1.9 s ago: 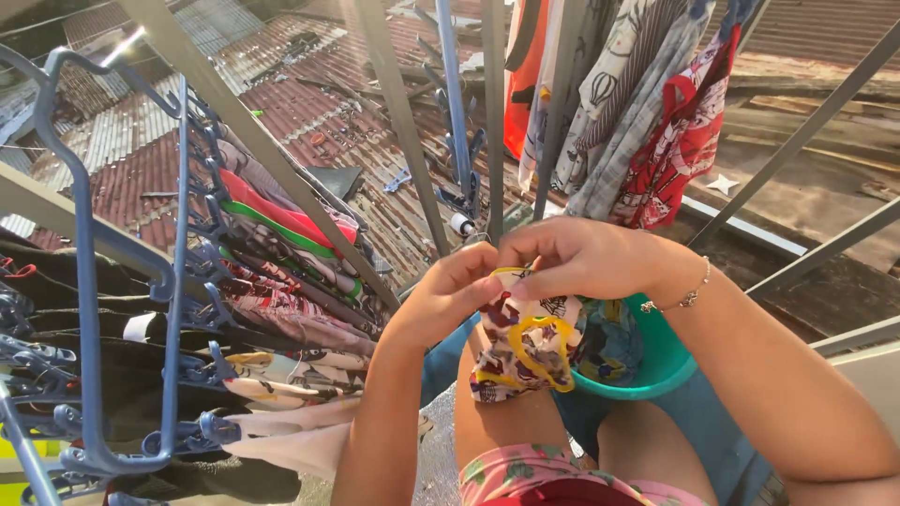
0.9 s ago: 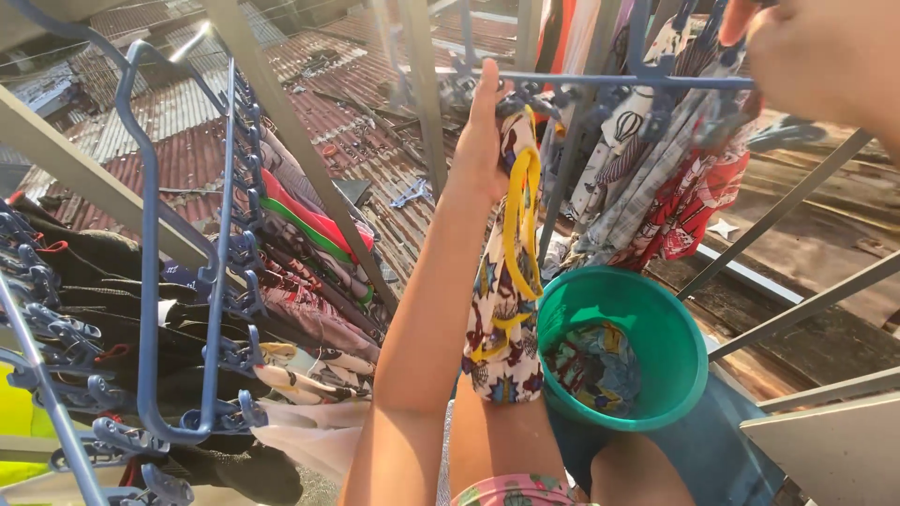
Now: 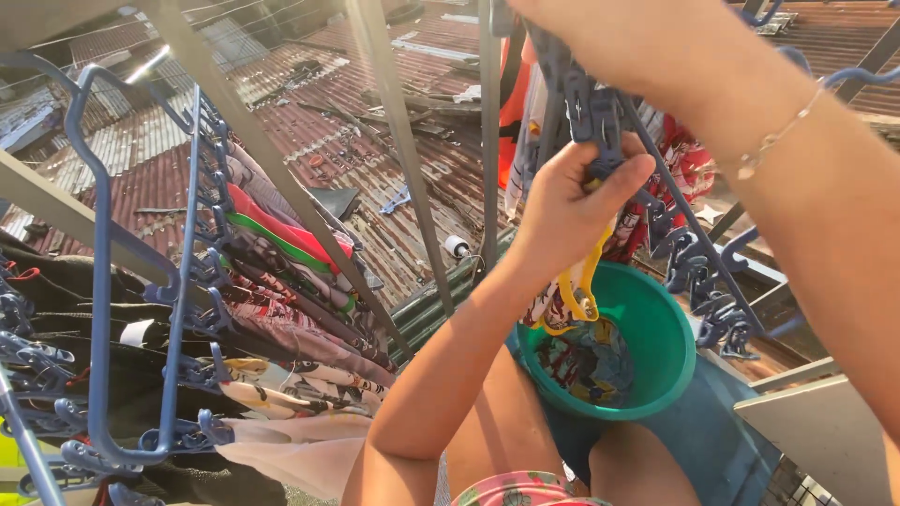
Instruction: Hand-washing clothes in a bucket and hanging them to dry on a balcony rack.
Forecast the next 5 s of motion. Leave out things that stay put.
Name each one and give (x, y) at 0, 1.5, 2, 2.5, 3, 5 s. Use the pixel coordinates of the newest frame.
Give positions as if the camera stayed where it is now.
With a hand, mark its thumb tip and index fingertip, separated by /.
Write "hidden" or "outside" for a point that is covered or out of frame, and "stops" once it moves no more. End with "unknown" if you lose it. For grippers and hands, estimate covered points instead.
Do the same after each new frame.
white printed underwear with yellow trim: (574, 278) (497, 256) (493, 271) (512, 264) (494, 257) (482, 258)
blue plastic clip hanger: (661, 197) (594, 167) (584, 159) (591, 210) (636, 204) hidden
left hand: (644, 169)/(639, 156) (516, 175)/(505, 130) (515, 176)/(500, 123) (516, 173)/(489, 132) (480, 138)/(452, 112) (511, 122)/(511, 130)
right hand: outside/(538, 18) (596, 103)/(580, 95) (574, 154)/(552, 122) (582, 131)/(576, 116) (523, 159)/(521, 121) (595, 333)/(594, 307)

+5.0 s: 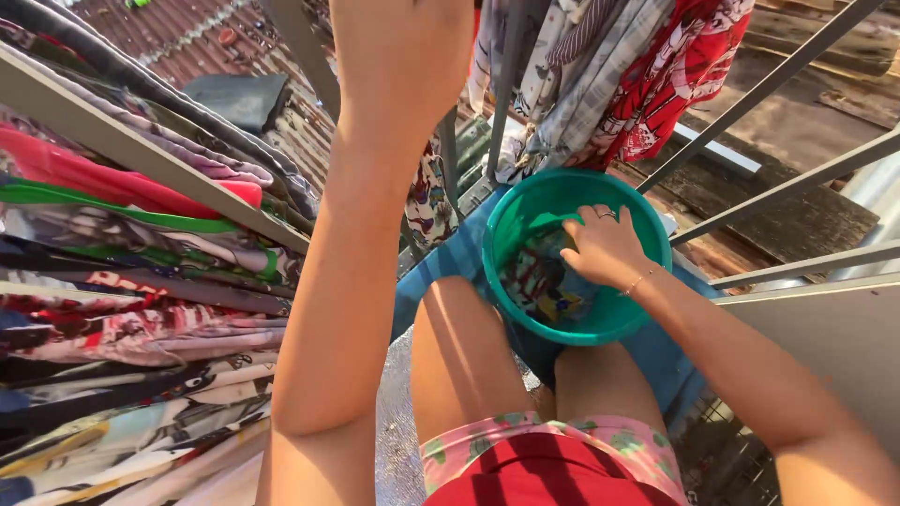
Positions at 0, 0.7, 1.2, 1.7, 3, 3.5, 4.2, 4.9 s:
white printed underwear with yellow trim: (429, 197) (415, 126) stops
white printed underwear with red trim: (532, 281) (544, 305) (614, 252) (600, 237) (636, 202) (599, 192) (636, 215) (570, 205)
left hand: outside/(453, 9) (531, 232)/(524, 177) (586, 262)/(583, 236) (617, 230)/(601, 232) (551, 203)/(562, 185) (458, 111)/(476, 84) (631, 280)/(592, 200) (466, 133)/(454, 132)
right hand: (564, 260)/(565, 229) (542, 308)/(537, 305) (648, 223)/(633, 228) (612, 225)/(608, 226) (676, 202)/(677, 179) (666, 222)/(668, 176) (637, 172)/(621, 125) (700, 179)/(695, 117)

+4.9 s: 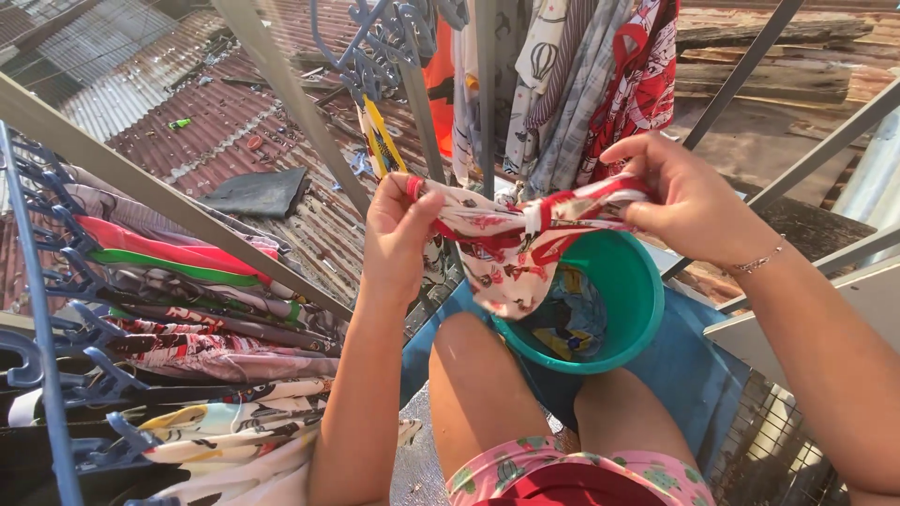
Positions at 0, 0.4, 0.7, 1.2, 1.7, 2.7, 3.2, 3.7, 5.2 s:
blue plastic clip hanger: (382, 42) (382, 42) (382, 42) (382, 42) (382, 42) outside outside hidden hidden
white printed underwear with red trim: (513, 239) (559, 261) (567, 248) (541, 211) (527, 220) (418, 217) (420, 200) (433, 168) (433, 168)
pastel underwear with yellow-white waistband: (574, 312) (574, 312) (574, 312) (574, 312) (574, 312) (574, 312) (574, 312) (574, 312) (592, 289)
left hand: (433, 196)/(425, 196) (554, 263)/(531, 253) (502, 229)/(508, 237) (448, 165)/(445, 162) (445, 192)/(422, 122) (378, 125)/(384, 129) (370, 88)/(374, 93) (398, 150)/(380, 128) (593, 286)/(597, 256)
right hand: (624, 211)/(608, 165) (561, 212)/(546, 174) (628, 185)/(606, 158) (640, 137)/(624, 137) (631, 161)/(614, 123) (351, 50)/(382, 28) (369, 48)/(377, 53) (492, 168)/(491, 156) (605, 255)/(571, 265)

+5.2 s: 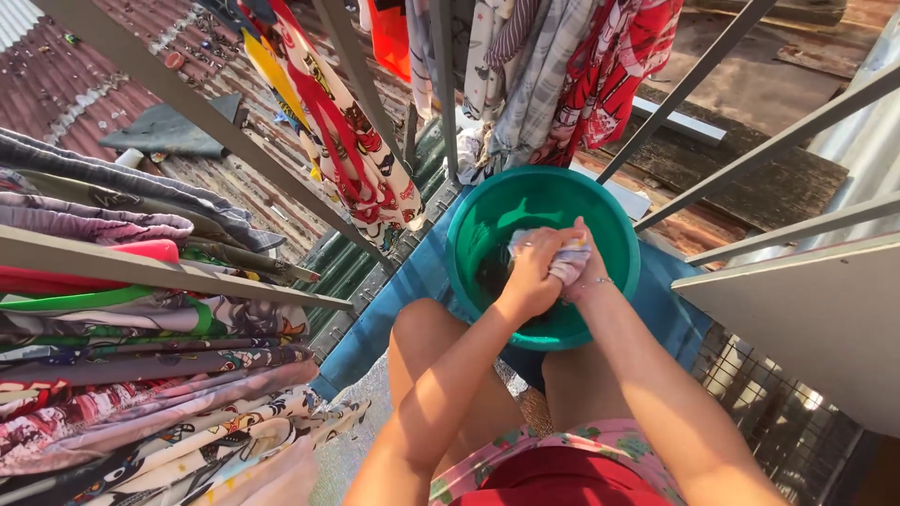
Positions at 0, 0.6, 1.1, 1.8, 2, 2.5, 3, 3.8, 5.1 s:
pastel underwear with yellow-white waistband: (560, 257) (527, 242) (535, 273) (553, 233) (535, 242) (580, 230) (384, 169) (336, 158) (358, 133)
striped underwear with black waistband: hidden hidden hidden (510, 310) (510, 310) (510, 310) (510, 310) (510, 310) (525, 284)
left hand: (561, 256)/(566, 221) (527, 229)/(534, 233) (529, 240)/(544, 249) (515, 231)/(509, 201) (522, 225)/(514, 190) (398, 194)/(421, 180) (325, 42)/(352, 28) outside (480, 284)/(466, 257)
right hand: (576, 212)/(537, 223) (529, 231)/(536, 241) (525, 247)/(535, 254) (592, 200)/(599, 177) (595, 227)/(563, 203) (856, 128)/(828, 129) outside outside (532, 289)/(527, 283)

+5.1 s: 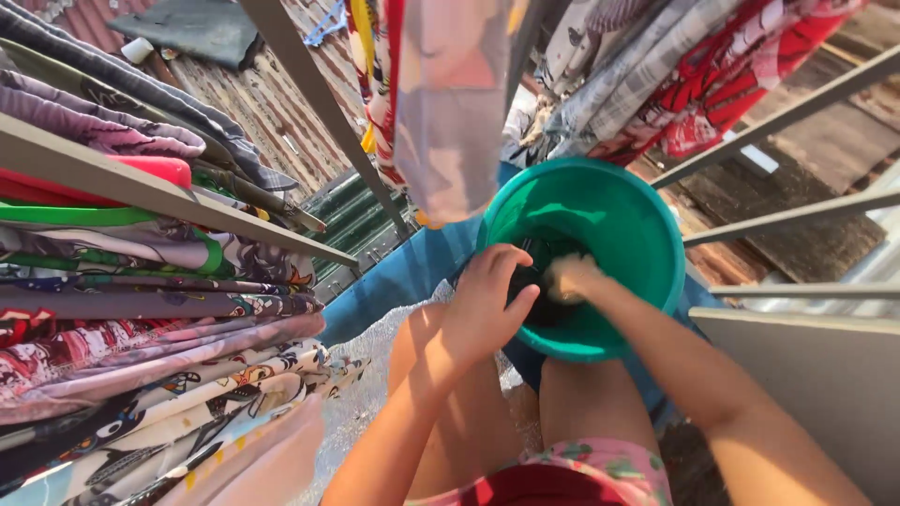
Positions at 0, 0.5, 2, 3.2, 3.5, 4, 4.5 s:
striped underwear with black waistband: (555, 288) (648, 250) (565, 285) (669, 261) (676, 235) (721, 218) (731, 270)
left hand: (532, 290)/(523, 256) (572, 255)/(578, 229) (579, 253)/(587, 265) (575, 207)/(582, 167) (560, 202)/(563, 173) (507, 198)/(536, 199) (507, 239)/(499, 216)
right hand: (557, 292)/(552, 284) (736, 238)/(734, 233) (564, 269)/(577, 281) (725, 232)/(734, 194) (776, 189)/(794, 188) (888, 189)/(840, 139) outside/(894, 147)

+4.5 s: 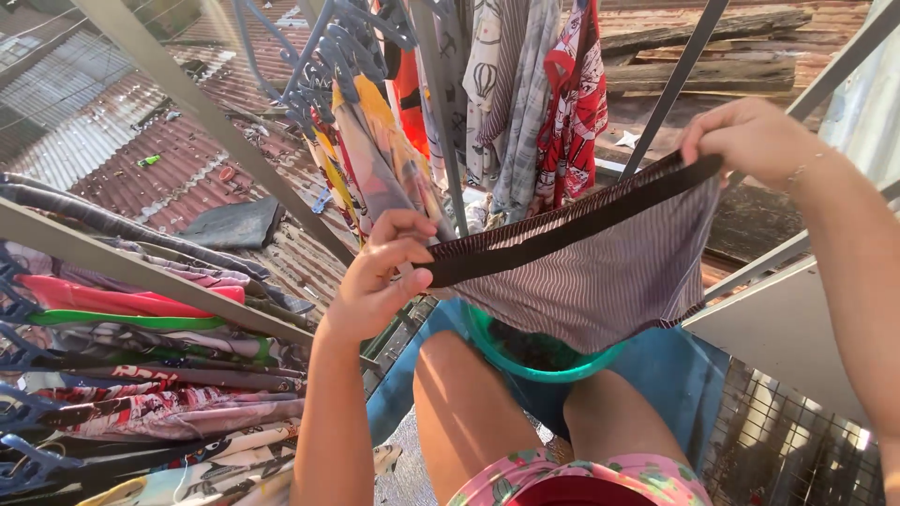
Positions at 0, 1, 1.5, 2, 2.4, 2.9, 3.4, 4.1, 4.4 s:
blue plastic clip hanger: (330, 49) (352, 17) (318, 56) hidden hidden hidden hidden (287, 127) (287, 127)
striped underwear with black waistband: (591, 260) (462, 188) (436, 195) (423, 191) stops
dark green underwear with black waistband: (534, 349) (534, 349) (534, 349) (534, 349) (523, 343) (527, 273) (554, 269) (532, 264) (531, 284)
left hand: (434, 276)/(429, 267) (395, 73)/(413, 76) (388, 39)/(393, 46) (455, 313)/(419, 273) (497, 344)/(479, 308) (561, 332)/(524, 287) (568, 316)/(571, 273) (549, 285)/(558, 283) (556, 295)/(571, 299)
right hand: (698, 152)/(690, 162) outside (410, 21)/outside (524, 271)/(522, 272) (530, 350)/(528, 341) (587, 294)/(583, 292) (601, 270)/(568, 287) (553, 282)/(563, 286) (538, 310)/(547, 307)

